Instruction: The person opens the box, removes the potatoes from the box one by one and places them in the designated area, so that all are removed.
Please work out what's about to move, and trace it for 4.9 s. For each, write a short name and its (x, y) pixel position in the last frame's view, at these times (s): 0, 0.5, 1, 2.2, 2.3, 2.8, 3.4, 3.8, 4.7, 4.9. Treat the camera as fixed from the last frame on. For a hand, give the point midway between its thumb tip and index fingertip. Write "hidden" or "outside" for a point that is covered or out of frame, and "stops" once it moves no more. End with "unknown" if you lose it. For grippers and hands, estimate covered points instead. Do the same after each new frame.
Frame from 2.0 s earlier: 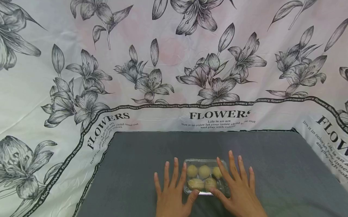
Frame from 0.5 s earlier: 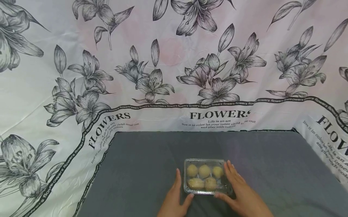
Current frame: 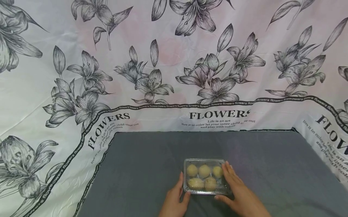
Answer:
right hand: (220, 179) (220, 179) (220, 178) (224, 179) (226, 178) (226, 175) (228, 168) (229, 164) (227, 155) (227, 154)

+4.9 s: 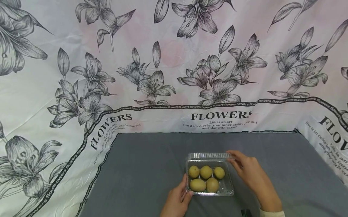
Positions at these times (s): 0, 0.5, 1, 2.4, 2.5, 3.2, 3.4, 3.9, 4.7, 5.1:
right hand: (229, 155) (229, 152) (228, 150) (225, 146) (225, 146) (225, 149) (225, 150) stops

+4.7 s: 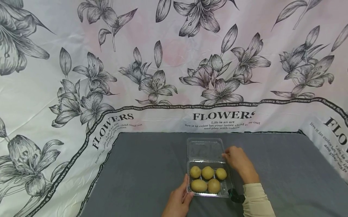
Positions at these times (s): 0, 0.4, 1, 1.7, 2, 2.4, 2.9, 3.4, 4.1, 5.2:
right hand: (226, 153) (226, 153) (225, 148) (213, 152) (208, 157) (202, 166) (198, 170) stops

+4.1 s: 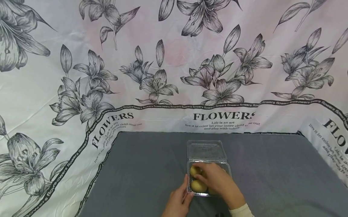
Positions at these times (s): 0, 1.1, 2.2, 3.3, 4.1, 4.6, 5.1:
small yellow potato: (195, 171) (195, 171) (195, 172) (196, 174) (197, 173) (202, 170) (208, 167)
right hand: (197, 170) (196, 171) (195, 171) (195, 173) (197, 171) (202, 169) (207, 167)

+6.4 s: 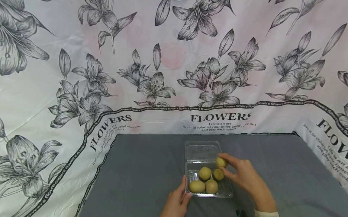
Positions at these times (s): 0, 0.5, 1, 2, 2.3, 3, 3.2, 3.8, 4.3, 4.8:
small yellow potato: (222, 162) (228, 161) (233, 162) (238, 164) (240, 166) (241, 167) (241, 167) (237, 165) (235, 165) (233, 165)
right hand: (222, 161) (228, 160) (234, 161) (238, 164) (239, 164) (241, 166) (240, 165) (236, 164) (232, 164) (232, 164)

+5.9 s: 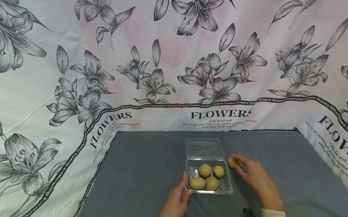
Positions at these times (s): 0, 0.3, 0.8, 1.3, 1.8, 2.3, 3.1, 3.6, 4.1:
right hand: (234, 160) (233, 160) (228, 161) (218, 168) (214, 178) (212, 180) (210, 181) (209, 183) (209, 183)

